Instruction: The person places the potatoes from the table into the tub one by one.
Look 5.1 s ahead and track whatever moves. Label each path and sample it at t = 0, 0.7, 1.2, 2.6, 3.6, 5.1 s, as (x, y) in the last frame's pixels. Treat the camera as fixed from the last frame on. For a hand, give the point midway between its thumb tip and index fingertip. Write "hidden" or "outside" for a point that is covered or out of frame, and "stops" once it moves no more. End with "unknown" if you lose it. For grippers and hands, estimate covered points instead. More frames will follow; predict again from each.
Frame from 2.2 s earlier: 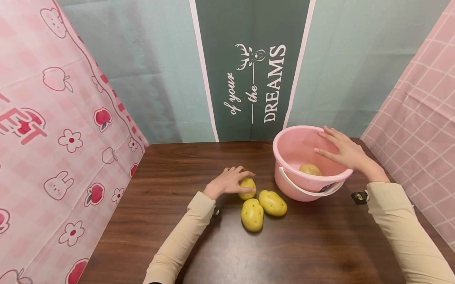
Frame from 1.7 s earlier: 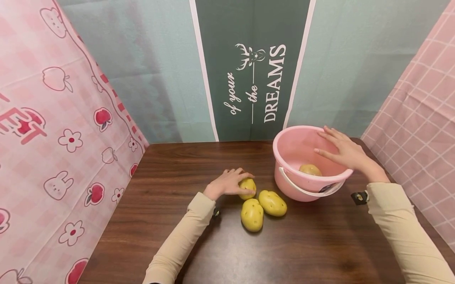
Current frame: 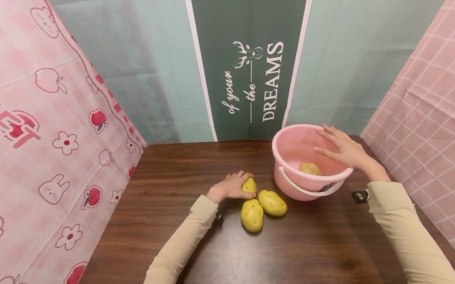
yellow potato: (248, 187) (249, 187) (248, 186) (252, 169) (253, 165) (255, 158)
left hand: (259, 188) (260, 188) (258, 187) (264, 171) (265, 166) (267, 158)

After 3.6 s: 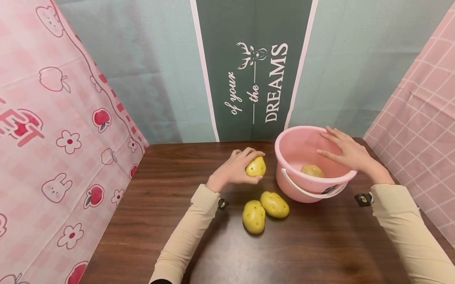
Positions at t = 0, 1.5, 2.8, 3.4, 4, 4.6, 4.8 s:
yellow potato: (255, 166) (257, 160) (261, 155) (262, 153) (264, 153) (267, 153) (268, 152)
left hand: (268, 167) (270, 160) (274, 154) (276, 153) (277, 152) (280, 152) (282, 151)

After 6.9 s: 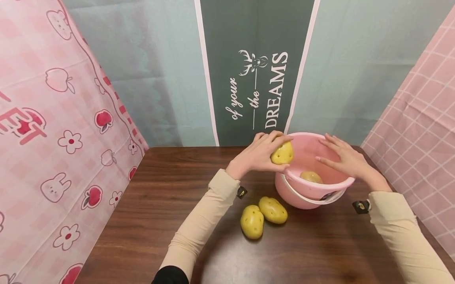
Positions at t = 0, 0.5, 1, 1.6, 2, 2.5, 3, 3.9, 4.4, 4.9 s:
yellow potato: (282, 154) (285, 154) (289, 154) (292, 154) (298, 171) stops

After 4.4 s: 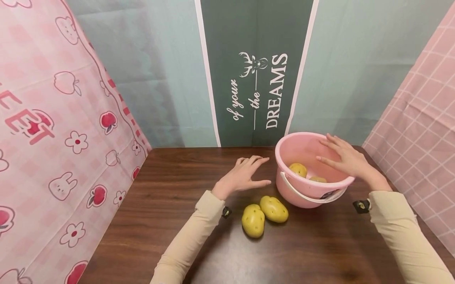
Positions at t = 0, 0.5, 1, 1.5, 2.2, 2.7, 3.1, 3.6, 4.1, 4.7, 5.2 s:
left hand: (275, 171) (272, 177) (272, 183) (273, 188) (275, 191) (276, 194) (277, 196) (281, 200) (282, 203) (285, 206) (285, 208)

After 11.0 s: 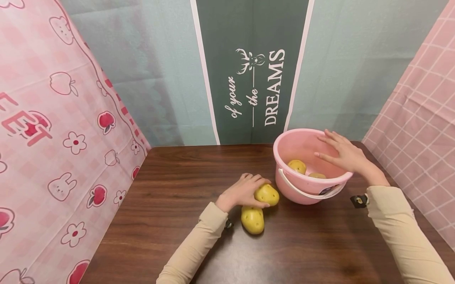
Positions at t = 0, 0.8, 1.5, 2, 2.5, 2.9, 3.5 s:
yellow potato: (267, 195) (267, 191) (266, 189) (267, 188) (266, 187) (265, 185) (264, 183)
left hand: (275, 196) (275, 192) (275, 191) (275, 190) (274, 188) (273, 186) (273, 184)

